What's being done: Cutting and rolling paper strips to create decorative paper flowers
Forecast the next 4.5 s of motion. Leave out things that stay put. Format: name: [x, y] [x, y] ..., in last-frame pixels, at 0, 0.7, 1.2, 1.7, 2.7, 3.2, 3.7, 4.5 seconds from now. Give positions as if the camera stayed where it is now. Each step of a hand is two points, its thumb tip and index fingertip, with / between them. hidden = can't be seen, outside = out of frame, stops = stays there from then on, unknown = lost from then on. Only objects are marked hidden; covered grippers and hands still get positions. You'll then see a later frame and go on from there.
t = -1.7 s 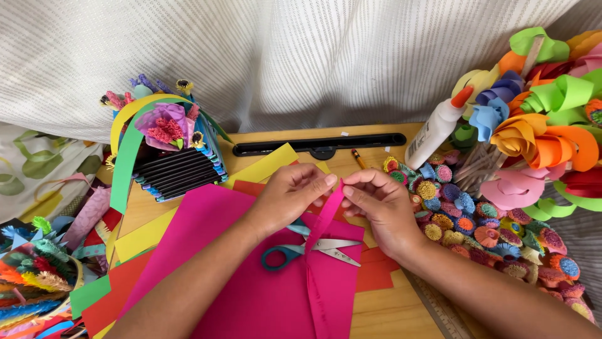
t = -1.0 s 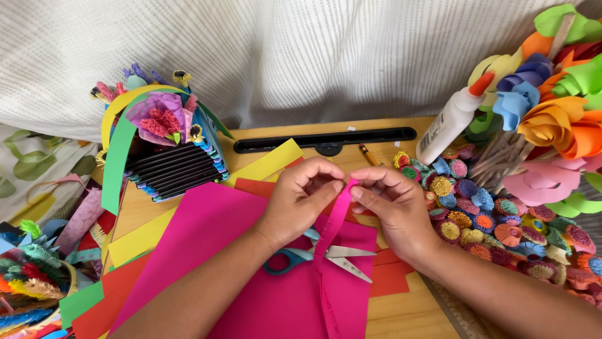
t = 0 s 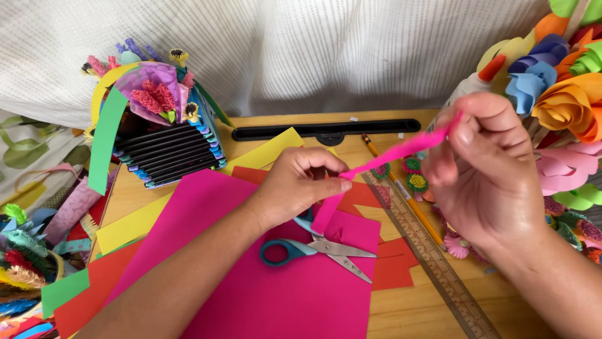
fringed pink paper strip: [362, 169] [366, 209] [390, 219] [335, 246] [346, 241] stops
left hand: [351, 187]/[348, 177] [354, 179]/[369, 179] [381, 236]/[381, 203] [347, 173]/[348, 164] [347, 181]/[352, 172] [346, 182]/[352, 174] stops
right hand: [459, 131]/[463, 111] [376, 157]/[368, 157] [367, 172]/[361, 163] [344, 199]/[342, 192] [353, 183]/[356, 177] stops

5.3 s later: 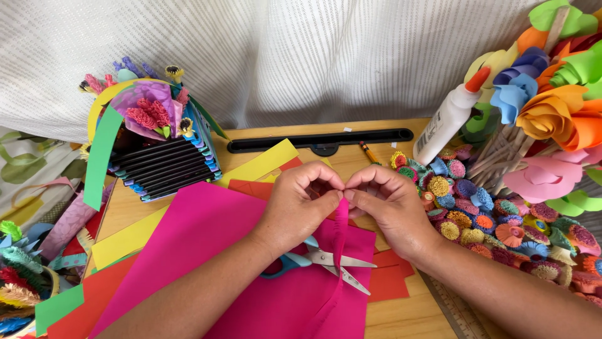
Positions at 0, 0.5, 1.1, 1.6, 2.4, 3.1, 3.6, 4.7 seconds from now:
fringed pink paper strip: [339, 254] [337, 255] [341, 254] [343, 255] [344, 256] [352, 255] stops

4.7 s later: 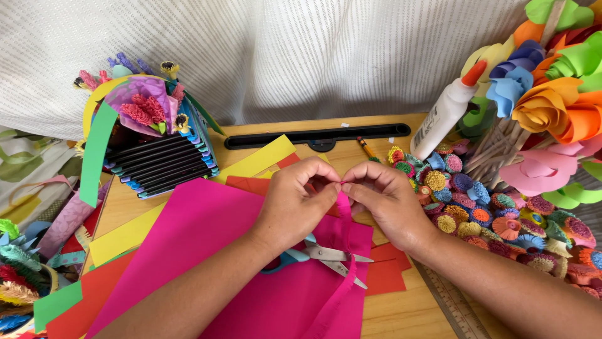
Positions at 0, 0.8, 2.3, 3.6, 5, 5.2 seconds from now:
fringed pink paper strip: [348, 250] [391, 241] [454, 225] [430, 166] [450, 165] [439, 161]
left hand: [338, 187]/[340, 182] [341, 176]/[345, 173] [384, 159]/[388, 164] [380, 142]/[379, 161] [393, 147]/[394, 141] [385, 141]/[379, 149]
right hand: [343, 186]/[340, 181] [345, 190]/[345, 184] [400, 169]/[397, 166] [397, 170]/[394, 158] [401, 170]/[395, 146] [408, 171]/[394, 139]

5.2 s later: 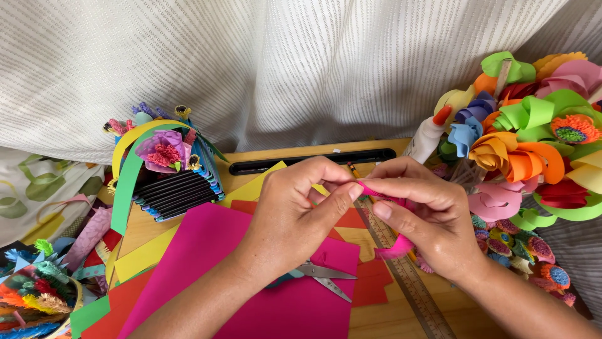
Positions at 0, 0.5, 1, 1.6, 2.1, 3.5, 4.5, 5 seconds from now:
fringed pink paper strip: [400, 202] [370, 220] [356, 238] [364, 224] [367, 201] [359, 238] [353, 228] [345, 218]
left hand: [358, 187]/[354, 191] [350, 184]/[349, 192] [365, 204]/[362, 211] [365, 208]/[369, 215] [372, 208]/[366, 195] [365, 195]/[361, 205] [366, 206]/[359, 213] [370, 203]/[359, 215]
right hand: [377, 208]/[366, 183] [363, 231]/[349, 216] [376, 213]/[368, 197] [375, 214]/[371, 209] [382, 201]/[377, 197] [377, 207]/[371, 197] [378, 232]/[366, 195] [377, 214]/[366, 205]

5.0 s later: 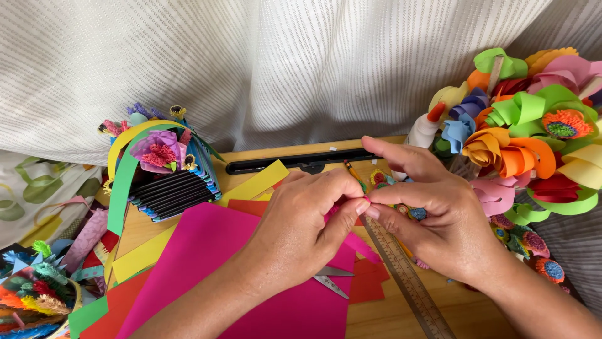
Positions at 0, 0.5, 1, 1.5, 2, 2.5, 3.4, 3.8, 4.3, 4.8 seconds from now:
fringed pink paper strip: [339, 215] [365, 197] [361, 201] [359, 197] [359, 199] [359, 200] [345, 206] [343, 242] [353, 200] [354, 200]
left hand: [363, 199]/[352, 210] [361, 202]/[358, 211] [358, 204]/[358, 210] [354, 202]/[356, 207] [354, 203]/[356, 208] [357, 204]/[357, 208] [366, 208]/[364, 206] [356, 199]/[360, 211] [346, 207]/[354, 210] [346, 208]/[352, 211]
right hand: [370, 210]/[360, 201] [374, 204]/[366, 195] [367, 213]/[362, 201] [368, 203]/[357, 196] [369, 208]/[360, 199] [365, 213]/[360, 201] [364, 215]/[361, 207] [356, 210]/[352, 202] [364, 207]/[354, 198] [361, 209]/[354, 203]

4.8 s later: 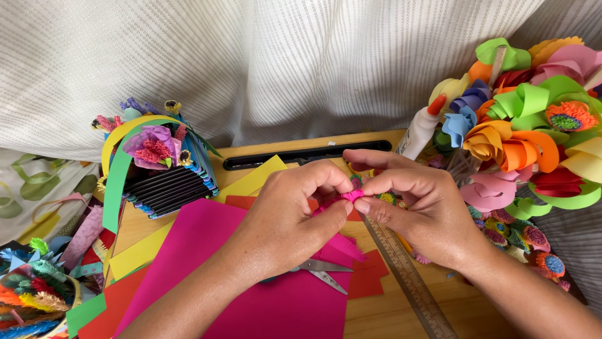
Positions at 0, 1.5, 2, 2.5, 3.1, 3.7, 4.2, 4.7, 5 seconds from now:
fringed pink paper strip: [352, 196] [360, 212] [357, 199] [337, 203] [339, 203] [339, 200] [358, 197] [358, 197] [342, 200]
left hand: [344, 204]/[350, 207] [361, 207]/[352, 214] [361, 205]/[356, 174] [361, 200]/[351, 168] [359, 202]/[346, 163] [360, 199]/[346, 162] [365, 207]/[355, 157] [361, 200]/[348, 152] [367, 200]/[349, 154]
right hand: [359, 204]/[352, 199] [364, 227]/[354, 195] [358, 212]/[359, 196] [366, 197]/[363, 189] [369, 192]/[368, 188] [361, 197]/[363, 181] [366, 223]/[355, 192] [361, 207]/[356, 185] [368, 198]/[359, 185]

